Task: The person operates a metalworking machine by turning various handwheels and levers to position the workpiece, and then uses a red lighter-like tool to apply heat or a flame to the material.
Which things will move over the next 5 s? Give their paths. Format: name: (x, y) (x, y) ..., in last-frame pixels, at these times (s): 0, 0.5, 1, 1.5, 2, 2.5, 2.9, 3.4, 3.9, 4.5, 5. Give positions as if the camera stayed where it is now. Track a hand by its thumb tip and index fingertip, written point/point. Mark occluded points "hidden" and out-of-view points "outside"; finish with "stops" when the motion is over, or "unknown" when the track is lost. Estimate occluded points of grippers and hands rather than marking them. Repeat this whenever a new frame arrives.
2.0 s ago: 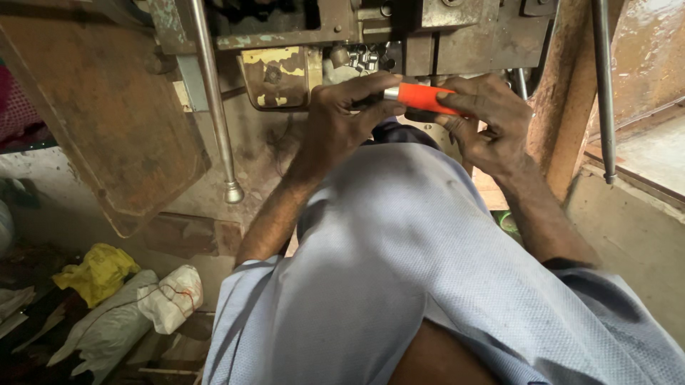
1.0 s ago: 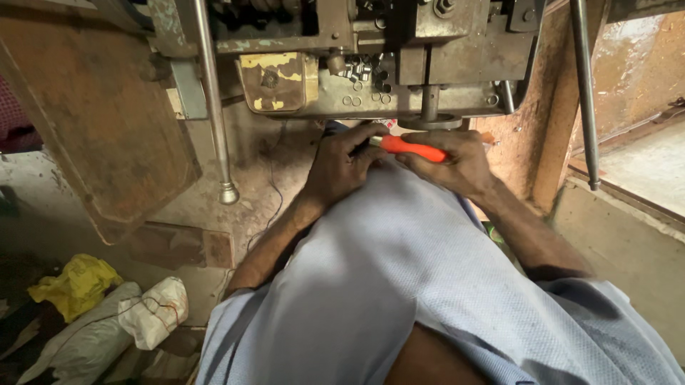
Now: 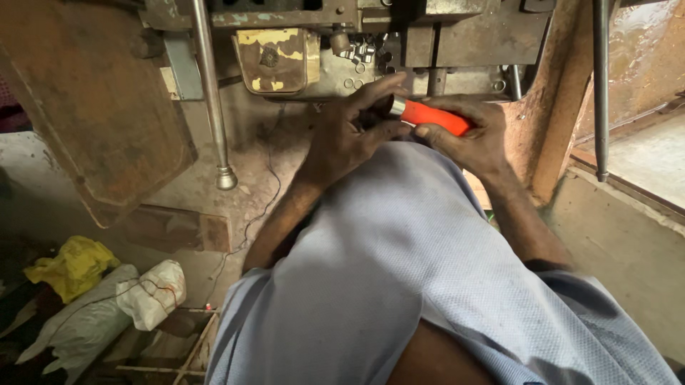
red-orange plastic-handled tool: (435, 117) (430, 124) (411, 132) (410, 119) (414, 117) (423, 113) (435, 109) (443, 108) (454, 109) (441, 104) (407, 102)
small shiny metal sleeve: (397, 107) (402, 123) (386, 129) (376, 125) (381, 123) (382, 125) (400, 114) (416, 110) (422, 111) (407, 105) (358, 120)
left hand: (405, 132)/(402, 80) (411, 142)/(409, 112) (398, 144)/(393, 119) (392, 141)/(385, 112) (394, 130)/(383, 99) (394, 136)/(390, 112) (415, 133)/(408, 101) (428, 124)/(420, 98) (429, 126)/(431, 101) (423, 118)/(415, 93) (378, 148)/(355, 103)
right hand: (419, 132)/(427, 102) (419, 137)/(432, 107) (405, 140)/(400, 116) (399, 130)/(395, 105) (411, 129)/(412, 102) (425, 125)/(420, 106) (434, 121)/(433, 100) (439, 122)/(437, 99) (450, 120)/(450, 96) (437, 115)/(437, 95) (407, 123)/(396, 93)

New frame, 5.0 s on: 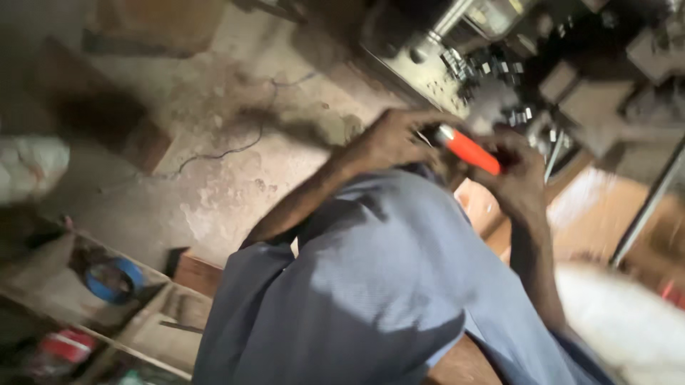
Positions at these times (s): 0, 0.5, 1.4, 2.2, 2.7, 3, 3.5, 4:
red-orange plastic-handled tool: (473, 153) (438, 164) (440, 174) (481, 193) (531, 218) (482, 211) (490, 152) (490, 152)
small shiny metal sleeve: (444, 134) (411, 142) (414, 149) (467, 165) (472, 163) hidden hidden hidden
left hand: (435, 166)/(458, 121) (409, 155)/(428, 133) (413, 160)/(432, 143) (463, 177)/(480, 160) (466, 168)/(478, 153) (427, 127)/(423, 116) (454, 127)/(444, 86) (355, 160)/(344, 148)
right hand: (464, 167)/(475, 141) (432, 171)/(437, 151) (425, 181)/(437, 161) (467, 201)/(480, 179) (526, 225)/(532, 215) (483, 212)/(481, 204) (476, 183)/(469, 184) (502, 187)/(488, 196)

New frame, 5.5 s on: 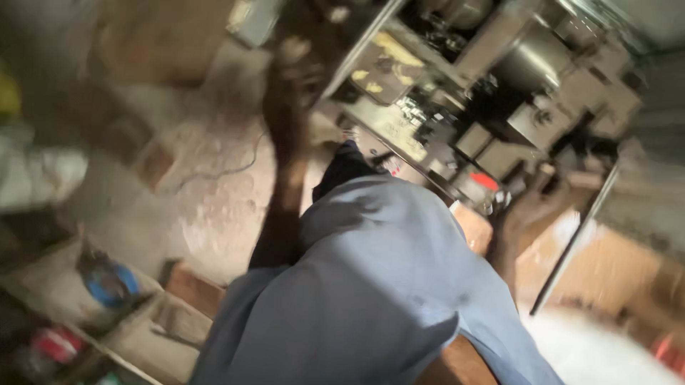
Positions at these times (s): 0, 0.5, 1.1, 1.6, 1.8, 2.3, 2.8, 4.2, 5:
long steel lever with knob end: (359, 51) (359, 51) outside outside outside outside (308, 5) outside outside
round metal handwheel: (462, 197) (462, 197) (462, 197) (462, 197) (462, 197) (462, 197) (462, 197) (388, 196) (386, 188)
left hand: (297, 64)/(298, 38) (179, 53)/(185, 40) (213, 40)/(232, 27) (225, 44)/(242, 31) (232, 51)/(247, 32) (256, 89)/(270, 56) (250, 93)/(255, 67) outside outside
right hand: (543, 173)/(551, 163) (386, 118)/(387, 101) (408, 103)/(423, 82) (426, 85)/(437, 80) (428, 80)/(435, 78) (357, 177)/(364, 173) (369, 239)/(377, 241) (361, 181)/(364, 186) (375, 213)/(370, 208)

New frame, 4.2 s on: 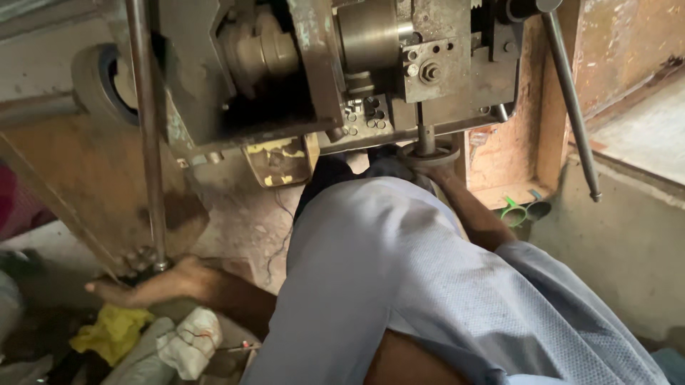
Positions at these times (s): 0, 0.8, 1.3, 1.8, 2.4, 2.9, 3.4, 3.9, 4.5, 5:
long steel lever with knob end: (149, 130) (132, 127) (132, 126) (131, 127) (128, 132) (129, 136) (134, 136) (137, 138) (144, 133) (135, 133)
round metal handwheel: (428, 153) (419, 150) (417, 151) stops
left hand: (96, 294)/(93, 277) (80, 292)/(66, 276) (73, 284)/(80, 269) (72, 286)/(73, 272) (70, 285)/(73, 273) (68, 285)/(74, 270) (73, 287)/(67, 277) (86, 293)/(74, 276) (87, 292)/(101, 269) (66, 294)/(70, 272)
right hand: (397, 156)/(403, 154) (434, 163)/(427, 163) (441, 168)/(435, 167) (427, 158)/(415, 168) (465, 148)/(435, 165) (471, 148)/(445, 174) (399, 167)/(403, 169) (405, 171)/(407, 170) (389, 166)/(390, 162) (423, 172)/(420, 168)

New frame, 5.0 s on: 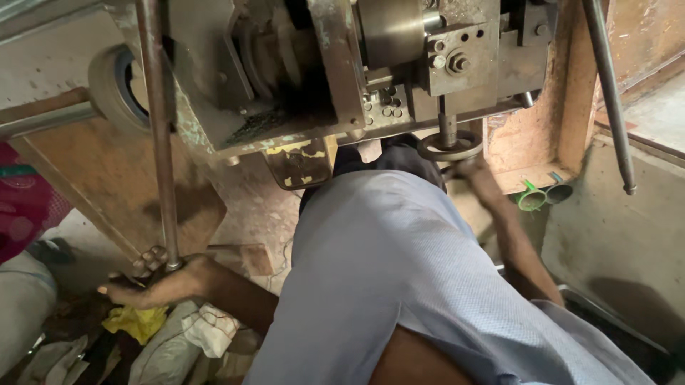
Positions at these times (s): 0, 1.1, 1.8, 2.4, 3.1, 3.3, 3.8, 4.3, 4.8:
left hand: (107, 292)/(108, 270) (115, 295)/(104, 277) (118, 294)/(116, 270) (105, 293)/(108, 270) (108, 289)/(119, 269) (109, 289)/(121, 269) (110, 290)/(113, 268) (118, 291)/(123, 268) (104, 288)/(111, 268)
right hand: (452, 162)/(449, 156) (503, 131)/(475, 158) (437, 167)/(435, 161) (455, 161)/(450, 159) (502, 136)/(470, 151) (504, 136)/(477, 161) (425, 151)/(430, 143) (441, 147)/(444, 138) (452, 150)/(449, 145)

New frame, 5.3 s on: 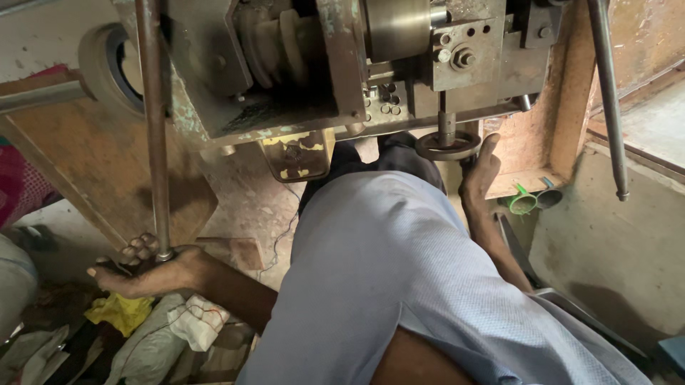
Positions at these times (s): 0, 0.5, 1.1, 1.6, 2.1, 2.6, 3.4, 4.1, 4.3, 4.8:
left hand: (95, 277)/(102, 255) (99, 279)/(103, 256) (102, 274)/(107, 258) (93, 279)/(101, 252) (93, 279)/(100, 253) (96, 279)/(101, 253) (110, 277)/(116, 253) (96, 280)/(98, 257) stops
right hand: (498, 137)/(465, 146) (490, 136)/(463, 150) (444, 160)/(438, 162) (425, 164)/(428, 159) (457, 146)/(444, 163) (502, 134)/(470, 154) (424, 158)/(430, 162) (434, 149)/(433, 143) (461, 145)/(452, 144) (500, 134)/(467, 153)

